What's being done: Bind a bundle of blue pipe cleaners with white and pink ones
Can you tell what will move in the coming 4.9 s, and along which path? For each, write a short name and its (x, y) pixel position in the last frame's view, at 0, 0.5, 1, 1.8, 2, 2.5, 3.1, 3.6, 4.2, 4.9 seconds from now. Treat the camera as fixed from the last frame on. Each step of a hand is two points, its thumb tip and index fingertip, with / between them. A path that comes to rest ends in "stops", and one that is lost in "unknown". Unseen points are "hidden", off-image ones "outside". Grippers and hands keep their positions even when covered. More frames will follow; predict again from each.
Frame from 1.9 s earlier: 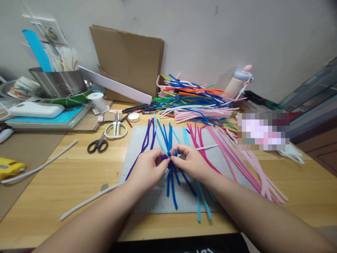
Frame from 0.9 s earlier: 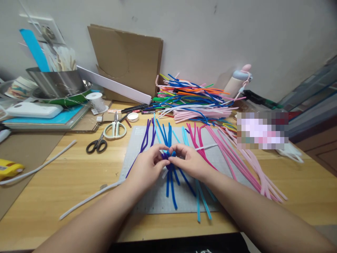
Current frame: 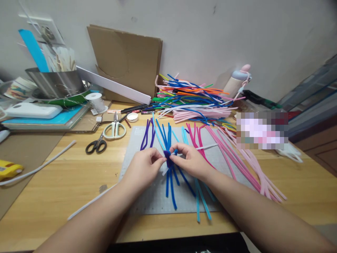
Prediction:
white pipe cleaner: (110, 190) (156, 160) (158, 158) (158, 157) (159, 158) (171, 153) (158, 155) (159, 154) (159, 155) (121, 167)
left hand: (165, 158)/(162, 163) (166, 157)/(163, 156) (164, 160)/(167, 160) (166, 159)/(168, 154) (168, 157)/(168, 156) (167, 158)/(167, 158) (160, 157)/(167, 147) (160, 156)/(166, 149) (161, 155)/(165, 148) (162, 156)/(164, 154)
right hand: (171, 156)/(170, 155) (172, 153)/(172, 154) (172, 157)/(171, 157) (170, 155)/(169, 156) (171, 156)/(169, 157) (176, 146)/(177, 144) (177, 148)/(175, 136) (176, 150)/(168, 145) (174, 151)/(168, 147) (175, 152)/(167, 150)

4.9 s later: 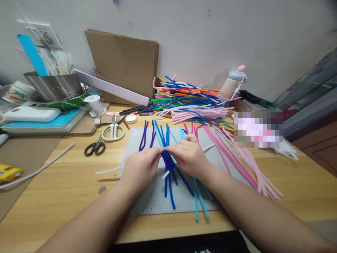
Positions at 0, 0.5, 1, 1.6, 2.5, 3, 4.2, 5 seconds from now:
blue pipe cleaner bundle: (168, 161) (169, 163) (168, 160) (168, 168) (167, 170) (166, 159) (169, 165) (171, 166)
white pipe cleaner: (119, 169) (119, 169) (157, 154) (158, 160) (168, 159) (164, 153) (164, 153) (164, 157)
left hand: (160, 156)/(162, 154) (160, 157)/(162, 157) (160, 155)/(164, 149) (166, 159)/(166, 163) (165, 161)/(166, 164) (159, 159)/(168, 156) (161, 158)/(165, 157) (165, 160)/(168, 156)
right hand: (172, 152)/(165, 150) (173, 152)/(167, 152) (172, 151)/(168, 150) (171, 154)/(168, 157) (182, 151)/(175, 146) (173, 156)/(168, 155) (173, 157)/(166, 156) (173, 156)/(170, 156)

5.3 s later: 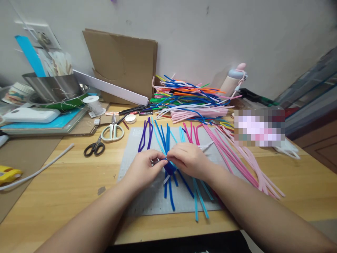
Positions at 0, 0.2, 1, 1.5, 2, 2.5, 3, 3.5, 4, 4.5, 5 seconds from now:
blue pipe cleaner bundle: (170, 167) (169, 169) (167, 154) (175, 156) (188, 134) (187, 136) (191, 132) (188, 134) (179, 141) (177, 142) (172, 140)
white pipe cleaner: (163, 159) (166, 157) (157, 133) (159, 132) (163, 129) (179, 143) (170, 136) (171, 130) (163, 143) (161, 146) (159, 146)
left hand: (167, 162)/(168, 163) (166, 161)/(167, 163) (161, 151)/(157, 150) (163, 155)/(158, 142) (174, 143)/(173, 144) (177, 143)/(178, 142) (179, 152)/(175, 148) (180, 148)/(176, 142) (171, 147)/(168, 142) (170, 149)/(167, 147) (171, 148)/(169, 151)
right hand: (170, 159)/(167, 160) (174, 157)/(168, 156) (172, 150)/(163, 143) (179, 154)/(169, 155) (195, 142)/(188, 134) (194, 129)/(183, 133) (191, 133)/(184, 127) (187, 133)/(182, 128) (178, 141)/(174, 136) (176, 146)/(173, 139) (171, 154)/(170, 152)

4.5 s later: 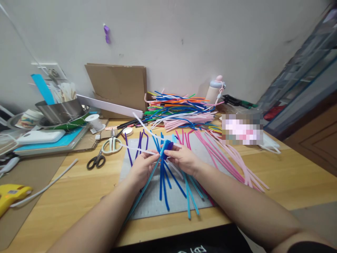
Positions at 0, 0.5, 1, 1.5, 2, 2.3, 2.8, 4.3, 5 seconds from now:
blue pipe cleaner bundle: (166, 149) (162, 148) (165, 150) (167, 146) (161, 147) (163, 153) (163, 155) (162, 156) (160, 159)
white pipe cleaner: (153, 153) (151, 154) (151, 155) (156, 146) (151, 145) (155, 141) (156, 146) (150, 146) (151, 146)
left hand: (160, 155)/(158, 154) (161, 155)/(160, 158) (161, 155)/(160, 156) (164, 159)/(160, 150) (155, 151)/(153, 150) (161, 154)/(162, 155) (159, 156)/(162, 152) (155, 150)/(156, 152) (156, 152)/(154, 153)
right hand: (165, 152)/(163, 147) (161, 159)/(161, 158) (163, 154)/(161, 154) (165, 149)/(165, 147) (167, 151)/(161, 149) (162, 155)/(163, 155) (163, 155)/(162, 155) (169, 158)/(159, 153) (160, 157)/(164, 171)

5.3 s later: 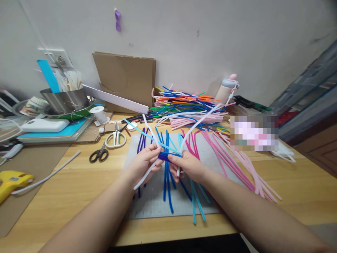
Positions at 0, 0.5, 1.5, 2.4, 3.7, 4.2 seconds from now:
blue pipe cleaner bundle: (168, 156) (168, 155) (168, 157) (170, 153) (172, 173) (171, 175)
white pipe cleaner: (158, 145) (158, 145) (147, 138) (150, 148) (167, 148) (168, 157)
left hand: (164, 150)/(163, 150) (164, 149)/(164, 149) (162, 146)/(156, 152) (170, 154)/(165, 160) (169, 157)/(165, 163) (170, 162)/(168, 168)
right hand: (168, 155)/(175, 170) (172, 149)/(176, 171) (172, 154)/(176, 176) (174, 149)/(176, 165) (179, 147)/(176, 139) (172, 162)/(169, 162)

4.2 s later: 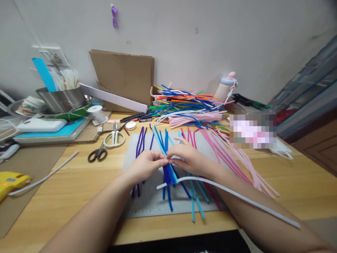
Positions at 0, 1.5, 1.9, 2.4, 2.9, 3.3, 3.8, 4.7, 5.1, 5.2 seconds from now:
blue pipe cleaner bundle: (170, 174) (162, 170) (163, 162) (151, 144) (162, 152) (162, 152) (164, 153) (170, 169) (168, 163) (167, 158)
white pipe cleaner: (167, 156) (169, 154) (167, 143) (137, 115) (161, 134) (161, 130) (158, 129) (175, 146) (176, 146) (172, 139)
left hand: (169, 161)/(167, 167) (164, 158)/(160, 162) (159, 150)/(158, 153) (146, 137)/(147, 137) (158, 145)/(154, 145) (158, 145)/(156, 146) (160, 147)/(157, 144) (167, 157)/(168, 156) (164, 153)/(162, 154) (162, 149)/(160, 150)
right hand: (171, 161)/(168, 161) (199, 141)/(200, 146) (199, 126)/(194, 131) (187, 145)/(177, 138) (167, 153)/(161, 149) (168, 152)/(161, 150) (167, 151)/(161, 154) (170, 151)/(168, 150) (170, 152)/(168, 148) (170, 157)/(165, 147)

